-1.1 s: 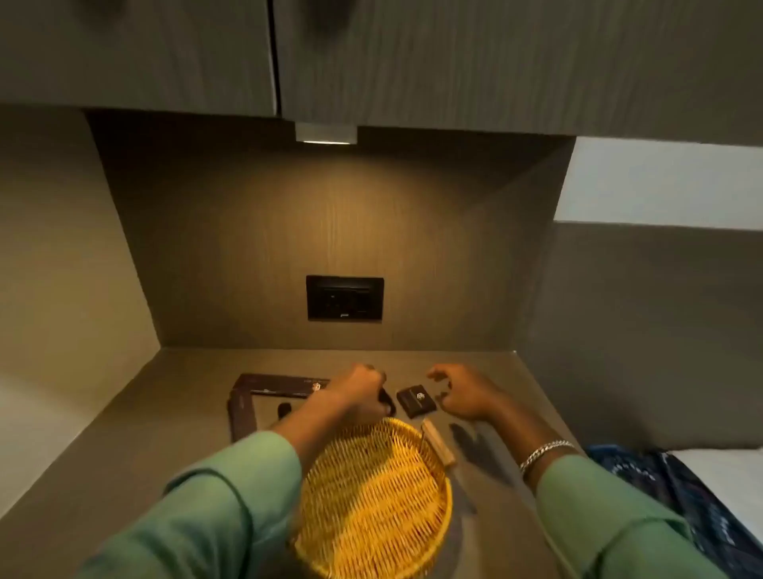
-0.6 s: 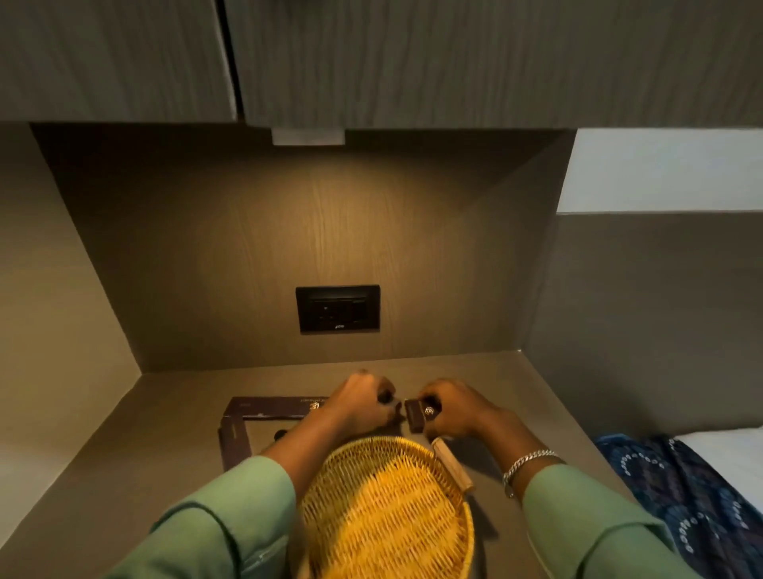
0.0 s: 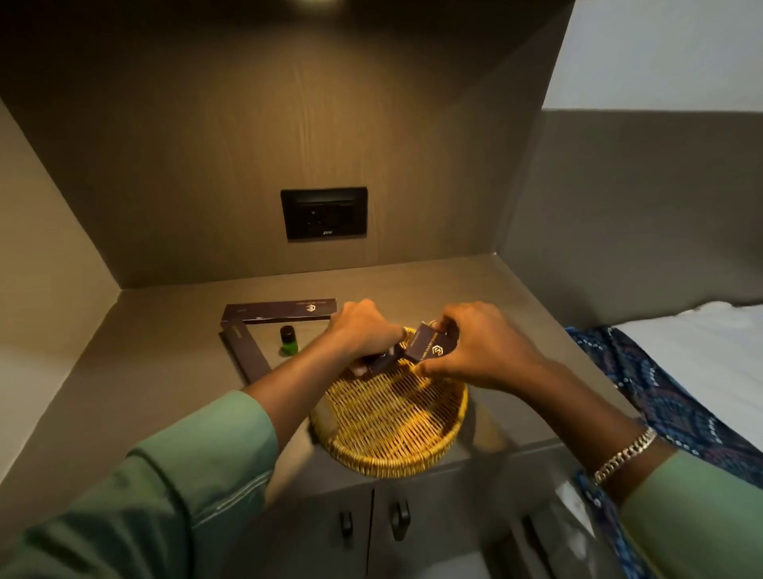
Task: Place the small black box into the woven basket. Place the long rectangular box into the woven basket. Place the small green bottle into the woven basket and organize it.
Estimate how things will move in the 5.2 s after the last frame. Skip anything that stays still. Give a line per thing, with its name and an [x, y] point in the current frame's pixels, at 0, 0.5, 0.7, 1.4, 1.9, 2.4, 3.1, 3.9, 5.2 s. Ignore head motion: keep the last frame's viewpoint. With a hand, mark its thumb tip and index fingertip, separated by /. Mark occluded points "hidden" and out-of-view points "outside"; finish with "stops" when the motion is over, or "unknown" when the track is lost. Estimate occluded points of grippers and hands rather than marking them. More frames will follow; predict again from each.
small dark box: [381, 361] [392, 393] stops
small dark box: [430, 345] [418, 411] [415, 407] [431, 417] stops
long dark rectangular box: [247, 353] [247, 353] [247, 353] [261, 378] [279, 335] [372, 399] [376, 423] [353, 403] [353, 403]
long dark rectangular box: [280, 312] [280, 312] [280, 312] [272, 310] [291, 268] [374, 321] [386, 344] [401, 354] [401, 354]
small green bottle: [288, 341] [288, 341] [288, 341] [288, 341] [288, 341] [288, 341] [288, 341] [362, 344] [358, 362]
left hand: [399, 333]/[378, 332] [403, 363]/[382, 354] [408, 342]/[379, 343] [260, 331]/[236, 325] [264, 286]/[234, 281] [355, 336]/[308, 316] [328, 335]/[297, 359] [365, 329]/[364, 330] [314, 392]/[306, 405]
right hand: [414, 374]/[435, 340] [399, 438]/[433, 399] [397, 428]/[431, 389] [304, 318]/[292, 292] [316, 296]/[314, 256] [404, 352]/[390, 300] [414, 371]/[405, 342] [426, 322]/[428, 301] [428, 333]/[434, 337]

